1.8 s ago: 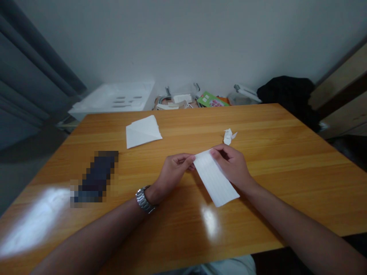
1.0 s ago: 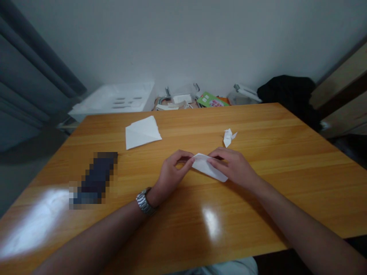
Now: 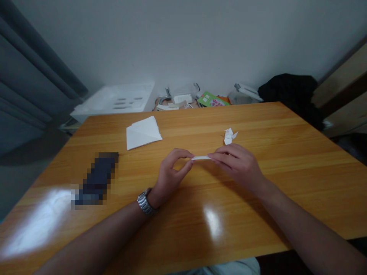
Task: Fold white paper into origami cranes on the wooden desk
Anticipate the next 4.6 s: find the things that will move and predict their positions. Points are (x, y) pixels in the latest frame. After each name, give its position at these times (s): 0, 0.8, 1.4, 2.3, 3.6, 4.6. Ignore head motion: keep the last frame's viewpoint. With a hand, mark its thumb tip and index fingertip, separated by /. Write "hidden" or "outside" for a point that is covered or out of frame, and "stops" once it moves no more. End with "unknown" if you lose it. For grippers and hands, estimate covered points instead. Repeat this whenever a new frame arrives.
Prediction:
folded white lined paper sheet: (208, 158) (209, 163) (204, 156) (203, 171) (189, 148) (197, 177)
left hand: (192, 161)/(192, 159) (193, 160)/(192, 161) (187, 153)/(184, 155) (199, 164)/(197, 166) (184, 149)/(182, 148) (198, 163)/(197, 162)
right hand: (215, 160)/(209, 159) (213, 161)/(208, 157) (218, 147)/(219, 150) (212, 157)/(213, 160) (210, 155)/(209, 155) (210, 159)/(208, 165)

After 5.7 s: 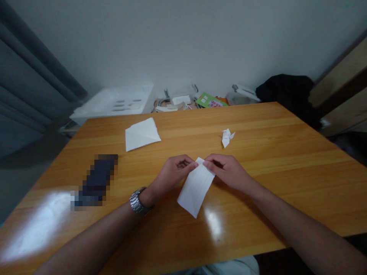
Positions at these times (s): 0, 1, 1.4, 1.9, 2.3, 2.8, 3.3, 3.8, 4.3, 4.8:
folded white lined paper sheet: (197, 186) (201, 187) (202, 180) (204, 174) (207, 163) (201, 161) (203, 156) (203, 164) (199, 165) (198, 162)
left hand: (199, 164)/(196, 169) (201, 168)/(197, 173) (199, 167)/(194, 175) (197, 165)/(194, 171) (195, 162)/(193, 168) (185, 154)/(189, 156) (178, 148)/(182, 149) (198, 173)/(199, 159) stops
right hand: (205, 163)/(204, 170) (207, 159)/(206, 164) (209, 155)/(208, 160) (214, 150)/(213, 154) (220, 144)/(218, 149) (215, 148)/(215, 153) (219, 144)/(219, 149) (212, 152)/(211, 156) (203, 166)/(196, 154) (199, 167)/(197, 152)

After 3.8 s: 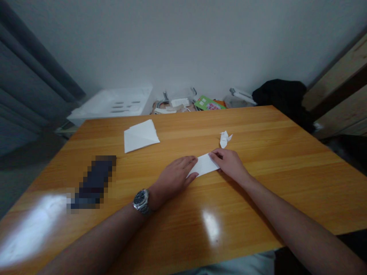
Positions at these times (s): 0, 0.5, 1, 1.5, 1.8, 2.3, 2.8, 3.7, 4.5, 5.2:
folded white lined paper sheet: (201, 166) (197, 167) (196, 164) (195, 163) (195, 163) (194, 163) (193, 163) (195, 163) stops
left hand: (197, 174)/(198, 161) (197, 175)/(197, 161) (196, 176)/(196, 160) (195, 176)/(195, 159) (193, 175)/(194, 159) (195, 171)/(193, 156) (191, 172)/(189, 158) (195, 175)/(195, 160) stops
right hand: (210, 154)/(209, 158) (201, 167)/(195, 156) (198, 168)/(195, 154) stops

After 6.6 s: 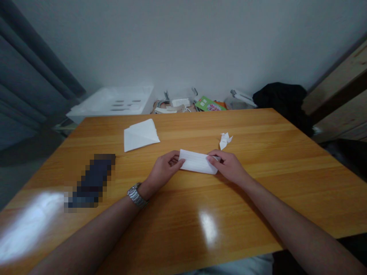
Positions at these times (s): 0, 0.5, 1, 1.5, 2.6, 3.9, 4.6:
folded white lined paper sheet: (198, 162) (198, 163) (195, 157) (197, 160) (194, 156) (191, 154) (193, 161)
left hand: (185, 160)/(185, 158) (184, 157)/(183, 158) (178, 152)/(177, 150) (195, 179)/(200, 168) (193, 183)/(193, 163) (192, 176)/(194, 164) (191, 178)/(192, 166)
right hand: (208, 157)/(206, 160) (208, 157)/(206, 160) (209, 155)/(210, 152) (208, 157)/(209, 154) (202, 182)/(196, 161) (205, 170)/(198, 161) (204, 175)/(197, 168)

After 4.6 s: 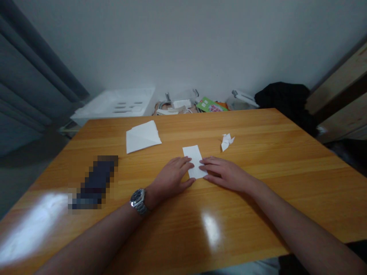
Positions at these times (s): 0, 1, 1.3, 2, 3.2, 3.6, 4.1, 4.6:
left hand: (193, 179)/(194, 168) (191, 171)/(193, 170) (191, 168)/(191, 171) (191, 169)/(189, 169) (193, 167)/(190, 156) (192, 168)/(191, 159) (191, 167)/(190, 161) (190, 162)/(191, 158)
right hand: (206, 177)/(199, 170) (207, 166)/(204, 167) (206, 163)/(204, 165) (206, 159)/(205, 161) (203, 163)/(200, 157) (203, 165)/(202, 160) (203, 165)/(203, 164) (205, 162)/(206, 159)

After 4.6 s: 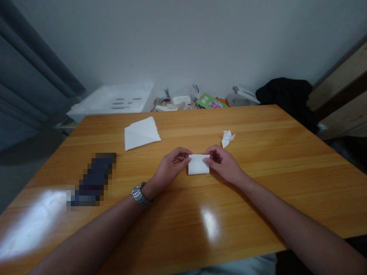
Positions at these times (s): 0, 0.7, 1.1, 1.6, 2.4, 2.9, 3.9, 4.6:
left hand: (190, 159)/(190, 155) (190, 158)/(189, 155) (190, 158)/(189, 155) (191, 157)/(188, 155) (191, 159)/(189, 158) (194, 162)/(192, 160) (196, 163)/(192, 162) (198, 164)/(198, 160)
right hand: (205, 159)/(206, 156) (205, 158)/(204, 160) (204, 158)/(204, 160) (205, 158)/(204, 159) (204, 160)/(204, 160) (203, 161)/(203, 165) (209, 154)/(208, 157) (208, 155)/(207, 158)

